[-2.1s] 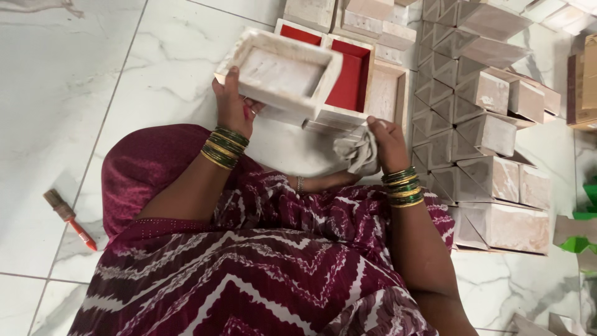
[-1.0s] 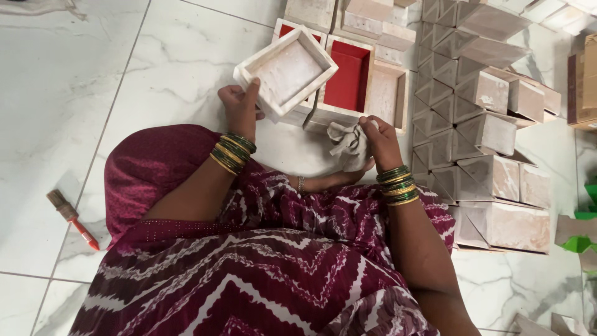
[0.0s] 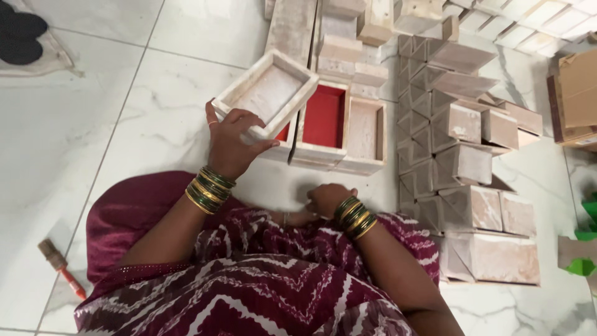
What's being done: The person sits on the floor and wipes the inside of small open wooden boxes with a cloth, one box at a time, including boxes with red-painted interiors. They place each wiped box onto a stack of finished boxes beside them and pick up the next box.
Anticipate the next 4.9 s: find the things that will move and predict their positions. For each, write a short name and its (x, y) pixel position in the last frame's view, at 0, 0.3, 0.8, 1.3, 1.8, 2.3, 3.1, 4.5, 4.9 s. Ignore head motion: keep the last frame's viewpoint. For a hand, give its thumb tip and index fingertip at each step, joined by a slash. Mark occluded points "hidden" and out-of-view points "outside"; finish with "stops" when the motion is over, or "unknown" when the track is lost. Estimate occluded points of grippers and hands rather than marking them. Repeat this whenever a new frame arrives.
shallow pale wooden box: (266, 95) (275, 40) (293, 18) (294, 22) (295, 35) stops
shallow pale wooden box: (365, 131) (365, 131) (365, 131) (365, 131) (365, 131) (365, 131) (379, 135) (300, 173) (299, 171)
crumpled grey cloth: (316, 200) (308, 204) (294, 212) (294, 213) (321, 178) (348, 144) (353, 155) (298, 192) (290, 177)
left hand: (275, 144)/(262, 128) (295, 75)/(280, 65) (307, 55)/(292, 43) (308, 50)/(298, 39) (298, 51)/(289, 26) (256, 132)/(258, 108) (285, 176)/(301, 176) (278, 179)/(298, 184) (275, 171)/(298, 177)
right hand: (309, 208)/(315, 203) (298, 212)/(302, 205) (294, 219)/(295, 212) (294, 220)/(298, 214) (294, 217)/(294, 211) (343, 165)/(348, 146) (341, 158)/(360, 148) (295, 194)/(294, 183) (295, 198)/(288, 186)

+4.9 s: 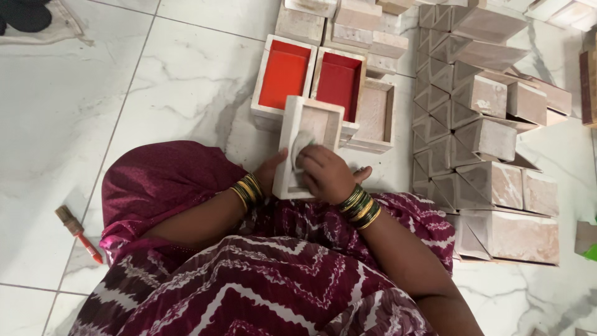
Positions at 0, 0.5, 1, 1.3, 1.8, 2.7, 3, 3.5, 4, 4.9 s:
shallow pale wooden box: (310, 147) (315, 152) (316, 157) stops
crumpled grey cloth: (301, 152) (316, 144) (317, 157) (316, 158) (315, 154) (318, 158) (315, 156) (317, 159) (317, 163) (317, 166)
left hand: (285, 147)/(309, 155) (295, 154)/(317, 157) (298, 160)/(318, 163) (296, 156)/(317, 163) (297, 154)/(320, 160) (303, 160)/(323, 167) (300, 158)/(320, 165) (302, 160)/(324, 167) stops
right hand: (305, 174)/(298, 161) (321, 148)/(324, 131) (318, 160)/(322, 125) (320, 155)/(324, 136) (316, 154)/(321, 135) (318, 158)/(321, 126) (313, 159)/(315, 128) (317, 156)/(320, 127) (319, 154)/(321, 126) (323, 152)/(327, 123)

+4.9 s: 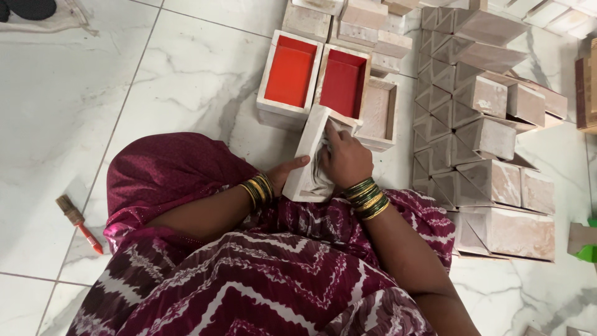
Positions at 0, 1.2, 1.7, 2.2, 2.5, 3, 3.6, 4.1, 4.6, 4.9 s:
shallow pale wooden box: (319, 154) (316, 151) (319, 157) (316, 148) (307, 135) (320, 151) (326, 130) (332, 159) (331, 175) (326, 173)
crumpled grey cloth: (319, 162) (312, 194) (317, 170) (306, 186) (331, 174) (345, 137) (340, 130) (372, 121) (370, 135) (349, 130)
left hand: (307, 157)/(326, 163) (295, 151)/(314, 161) (300, 156)/(318, 165) (295, 149)/(314, 161) (284, 133)/(306, 140) (289, 138)/(313, 146) (299, 147)/(311, 137) (299, 172)/(313, 156) (289, 180)/(309, 171) (288, 177)/(309, 166)
right hand: (325, 149)/(330, 120) (306, 191)/(298, 179) (318, 154)/(316, 142) (304, 195)/(293, 174) (333, 177)/(325, 161) (342, 134)/(355, 114) (342, 136)/(346, 115) (382, 124)/(383, 107) (382, 118)/(372, 111) (366, 124)/(358, 121)

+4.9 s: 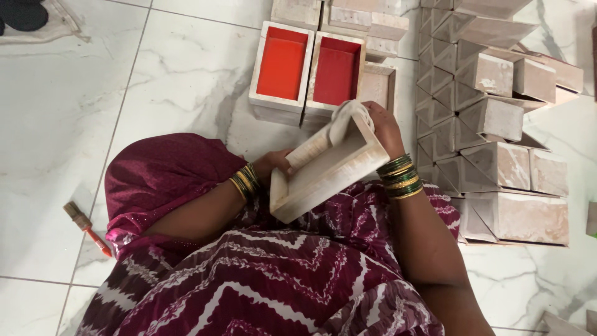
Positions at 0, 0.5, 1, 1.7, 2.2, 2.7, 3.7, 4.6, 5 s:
shallow pale wooden box: (328, 164) (318, 119) (306, 100) (289, 94) (316, 84) outside outside outside outside
crumpled grey cloth: (349, 119) (351, 144) (346, 156) (327, 151) (336, 87) (346, 26) hidden (339, 130) hidden
left hand: (290, 171)/(311, 158) (287, 150)/(291, 148) (288, 137)/(289, 106) (287, 121)/(272, 104) (306, 142)/(319, 130) (347, 172)/(353, 169) (354, 185)/(358, 181) (349, 182)/(355, 176) (333, 175)/(340, 172)
right hand: (366, 112)/(358, 110) (351, 118)/(338, 120) (337, 123)/(337, 107) (317, 156)/(312, 126) (336, 139)/(340, 121) (340, 12)/outside outside (337, 115)/(347, 111) (437, 89)/(444, 85)

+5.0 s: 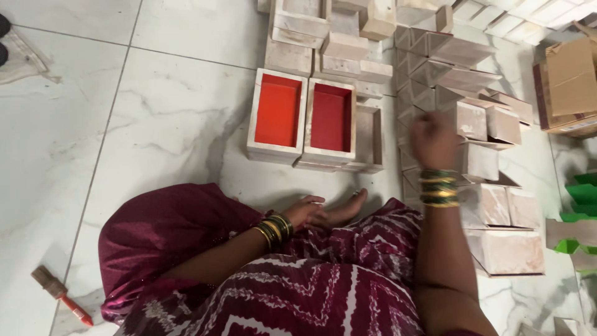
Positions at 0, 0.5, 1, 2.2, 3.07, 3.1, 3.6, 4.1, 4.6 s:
shallow pale wooden box: (368, 136) (371, 136) (342, 192) (331, 182) (334, 195) (333, 192) (326, 178) (328, 191) (296, 151)
crumpled grey cloth: hidden hidden hidden (321, 198) (328, 203) (322, 208) (382, 167) (376, 173) (343, 207)
left hand: (321, 204)/(326, 199) (318, 199)/(323, 194) (308, 177)/(339, 189) (297, 183)/(318, 180) (302, 190)/(323, 188) (302, 188)/(323, 187) (289, 177)/(315, 175) (305, 191)/(312, 174) (282, 159)/(280, 145)
right hand: (416, 124)/(421, 121) (361, 160)/(361, 150) (326, 230)/(333, 212) (323, 210)/(312, 194) (332, 208)/(327, 189) (325, 214)/(318, 196) (389, 179)/(397, 160) (369, 172)/(370, 164) (349, 199)/(357, 185)

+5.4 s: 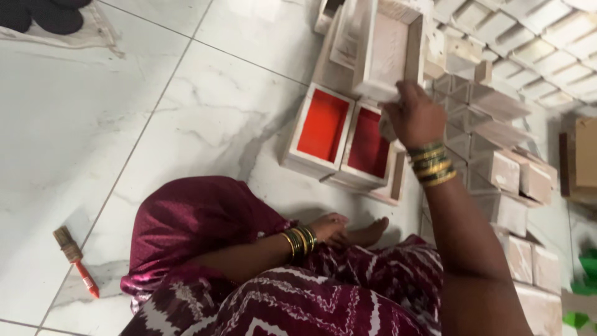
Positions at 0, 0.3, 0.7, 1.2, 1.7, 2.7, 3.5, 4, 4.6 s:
shallow pale wooden box: (389, 49) (381, 13) (377, 13) (375, 18) (375, 18) hidden hidden hidden hidden
shallow pale wooden box: (393, 179) (393, 179) (393, 179) (393, 179) (393, 179) (397, 172) (381, 193) (371, 201) (369, 194)
crumpled grey cloth: (387, 125) (380, 85) (378, 85) (383, 83) (391, 184) (365, 193) (336, 205) (380, 173) (368, 172)
left hand: (349, 228)/(353, 220) (349, 230)/(353, 225) (347, 234)/(352, 230) (346, 233)/(351, 228) (342, 228)/(347, 223) (328, 219)/(333, 216) (312, 178)/(339, 197) (326, 187)/(349, 201) (320, 183)/(341, 192)
right hand: (381, 105)/(396, 86) (373, 61)/(389, 48) (369, 56)/(386, 47) (390, 62)/(396, 48) (391, 204)/(397, 198) (365, 199)/(365, 186) (326, 222)/(328, 202) (375, 184)/(382, 171) (358, 187)/(364, 173)

